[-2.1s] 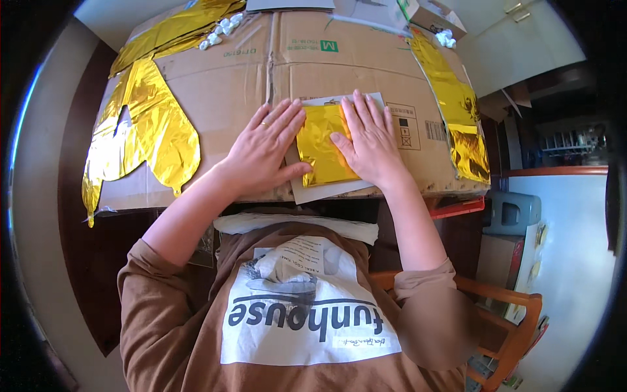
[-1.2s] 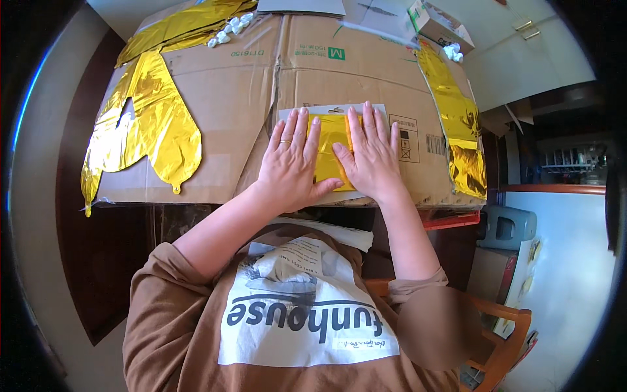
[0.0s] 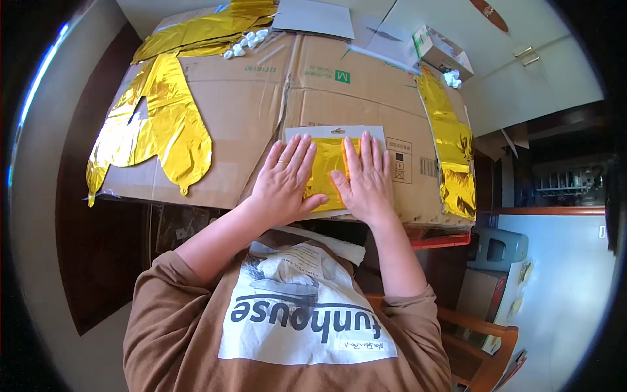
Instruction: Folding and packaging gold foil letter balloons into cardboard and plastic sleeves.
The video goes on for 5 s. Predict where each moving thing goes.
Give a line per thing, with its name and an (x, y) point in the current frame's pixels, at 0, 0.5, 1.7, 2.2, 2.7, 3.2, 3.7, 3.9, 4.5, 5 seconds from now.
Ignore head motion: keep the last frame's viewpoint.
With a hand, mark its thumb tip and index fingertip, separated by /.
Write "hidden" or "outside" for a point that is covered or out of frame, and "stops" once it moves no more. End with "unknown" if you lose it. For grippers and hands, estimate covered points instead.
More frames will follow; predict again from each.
folded gold foil balloon: (329, 173) (329, 173) (329, 173) (329, 173) (329, 173) (329, 173) (345, 186) (346, 191) (376, 232) (356, 202)
white cardboard backing card: (333, 172) (333, 172) (333, 172) (333, 172) (333, 172) (333, 172) (345, 185) (346, 189) (377, 230) (358, 202)
clear plastic sleeve with warning text: (384, 41) (384, 41) (378, 44) (383, 27) (365, 107) (367, 89) (358, 96) (361, 95) (346, 112) (350, 134)
left hand: (324, 196)/(311, 145) (323, 192)/(319, 137) (317, 173)/(322, 126) (356, 44)/(362, 11) (339, 97)/(346, 81) (348, 84)/(346, 81) (339, 91)/(336, 88) (337, 100)/(336, 95) (329, 134)/(332, 127) (324, 154)/(325, 149)
right hand: (334, 172)/(350, 138) (342, 168)/(367, 138) (390, 55)/(394, 63) (387, 35)/(392, 37) (358, 88)/(369, 93) (354, 129)/(357, 120) (378, 211)/(396, 195) (392, 244)/(405, 234) (386, 258)/(388, 246) (378, 228)/(379, 217)

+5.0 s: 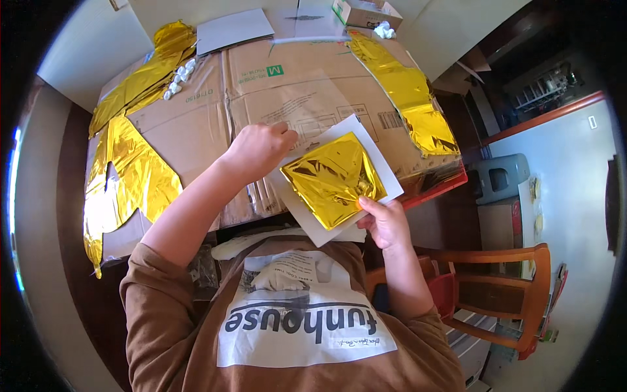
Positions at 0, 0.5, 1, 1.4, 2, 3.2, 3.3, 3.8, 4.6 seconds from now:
folded gold foil balloon: (333, 180) (328, 180) (298, 206) (281, 227) (280, 243) (293, 216) (287, 225) (292, 208) (286, 239)
white cardboard backing card: (335, 180) (328, 179) (301, 204) (281, 227) (281, 236) (286, 220) (284, 228) (287, 211) (284, 238)
clear plastic sleeve with warning text: (299, 120) (284, 115) (250, 134) (250, 150) (274, 172) (284, 157) (281, 163) (285, 156) (286, 177)
left hand: (283, 148)/(283, 143) (287, 150)/(287, 136) (245, 195)/(260, 175) (234, 213)/(249, 194) (236, 260)/(247, 248) (223, 193)/(241, 188) (223, 202)/(240, 198) (217, 201)/(243, 193) (216, 214)/(234, 214)
right hand: (363, 196)/(361, 187) (349, 200)/(348, 186) (329, 227)/(327, 212) (341, 252)/(331, 222) (337, 253)/(324, 254) (348, 168)/(333, 176) (336, 204)/(326, 211) (349, 191)/(336, 194) (345, 225)/(333, 235)

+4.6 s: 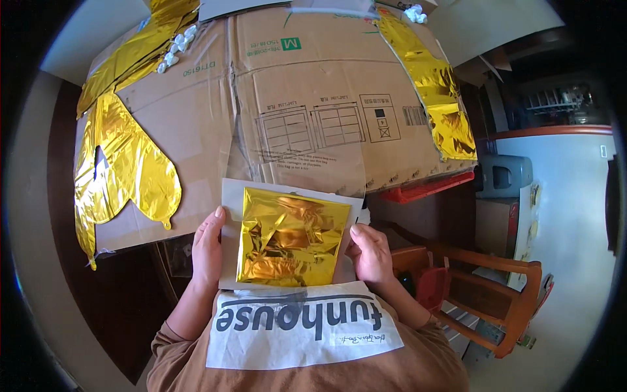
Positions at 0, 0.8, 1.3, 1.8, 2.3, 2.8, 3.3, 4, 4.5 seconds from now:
folded gold foil balloon: (292, 238) (314, 235) (319, 196) (316, 187) (313, 196) (315, 196) (315, 207) (311, 188) (307, 183)
white cardboard backing card: (290, 237) (305, 229) (311, 194) (308, 189) (306, 198) (307, 208) (307, 219) (304, 187) (301, 181)
clear plastic sleeve with warning text: (296, 169) (315, 182) (308, 150) (304, 145) (299, 154) (301, 168) (303, 181) stops
left hand: (216, 208)/(235, 206) (246, 293)/(260, 257) (252, 210)/(261, 194) (255, 208)/(260, 187) (279, 221)/(269, 192) (284, 257)/(267, 212) (272, 266)/(257, 208) (271, 240)/(267, 216) (274, 235)/(243, 194)
right hand: (354, 226)/(341, 235) (364, 240)/(347, 240) (373, 198)/(353, 196) (368, 205)/(354, 188) (358, 209)/(352, 205) (361, 213)/(358, 223) (362, 264)/(349, 238) (356, 228)/(349, 222) (353, 230)/(350, 202)

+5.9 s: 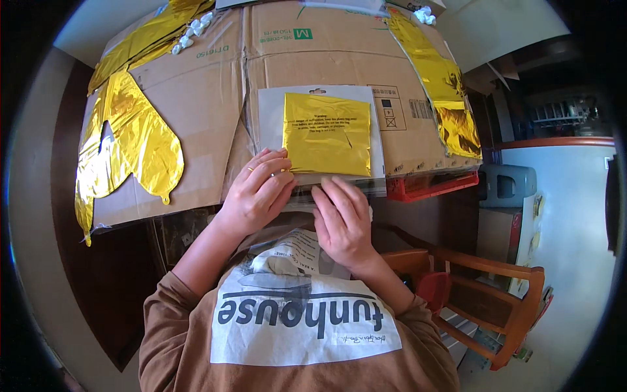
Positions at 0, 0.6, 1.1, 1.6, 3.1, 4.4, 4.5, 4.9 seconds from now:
folded gold foil balloon: (327, 134) (321, 135) (315, 135) (315, 135) (320, 134) (315, 125) stops
left hand: (290, 181)/(291, 173) (291, 184)/(293, 177) (303, 192)/(303, 165) (321, 190)/(319, 131) (306, 175)/(305, 167) (341, 176)/(354, 169) stops
right hand: (318, 208)/(320, 187) (301, 206)/(304, 175) (358, 197)/(360, 180) (326, 148)/(344, 104) (348, 209)/(349, 203) (382, 184)/(388, 169) (383, 181)/(389, 170) (375, 202)/(379, 199)

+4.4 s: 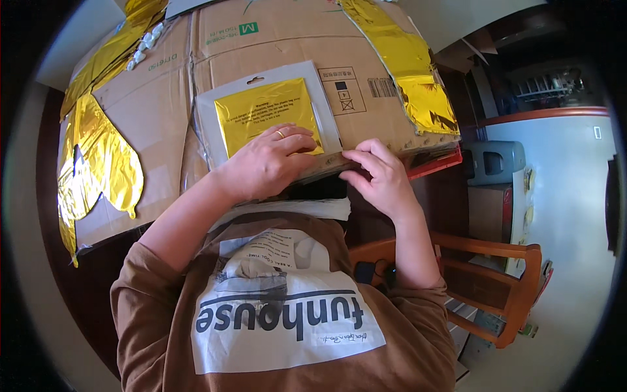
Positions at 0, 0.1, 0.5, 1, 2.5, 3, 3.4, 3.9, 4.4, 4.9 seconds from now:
folded gold foil balloon: (266, 120) (266, 120) (267, 122) (267, 129) (265, 133) (266, 137) (268, 136) (281, 124) (292, 136) (336, 194)
white cardboard backing card: (268, 117) (268, 117) (269, 118) (267, 126) (265, 129) (265, 132) (267, 132) (280, 120) (293, 132) (334, 186)
clear plastic sleeve with warning text: (269, 120) (269, 120) (269, 121) (267, 128) (265, 132) (265, 134) (267, 132) (280, 120) (293, 132) (334, 186)
left hand: (297, 169)/(310, 160) (297, 170)/(311, 161) (295, 171)/(311, 162) (289, 199)/(290, 191) (198, 270)/(194, 263) (221, 202)/(220, 185) (216, 185)/(204, 182) (228, 172)/(233, 156) (277, 203)/(294, 157) (273, 217)/(297, 198)
right hand: (346, 173)/(349, 156) (347, 169)/(351, 157) (338, 193)/(342, 189) (318, 181)/(328, 171) (337, 197)/(332, 164) (319, 182)/(317, 166) (316, 169)/(331, 167) (318, 170)/(346, 146) (331, 179)/(348, 163) (383, 160)/(382, 137)

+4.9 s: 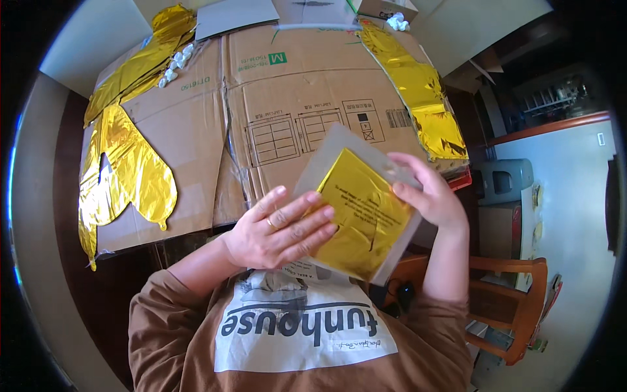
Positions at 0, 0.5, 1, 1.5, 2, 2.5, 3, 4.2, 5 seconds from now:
folded gold foil balloon: (357, 216) (408, 121) hidden hidden hidden hidden hidden hidden hidden
white cardboard backing card: (356, 208) (403, 112) hidden hidden hidden hidden hidden hidden hidden
clear plastic sleeve with warning text: (356, 208) (403, 112) hidden hidden hidden hidden hidden hidden hidden
gold foil letter A balloon: (122, 171) (122, 171) (122, 171) (122, 171) (122, 171) (122, 171) (122, 171) (99, 171) (47, 280)
left hand: (302, 235)/(326, 218) (267, 204)/(282, 188) (229, 216)/(238, 203) (229, 221)/(238, 209) (230, 217)/(236, 202) (234, 214)/(241, 204) (169, 226)/(153, 208) (65, 189)/(64, 187) unknown
right hand: (399, 185)/(397, 164) (456, 137)/(458, 137) (452, 180)/(451, 180) (415, 177)/(417, 175) (403, 174)/(403, 173) (411, 169)/(409, 167) (424, 184)/(421, 176) (166, 187)/(168, 177) (149, 170)/(136, 140)

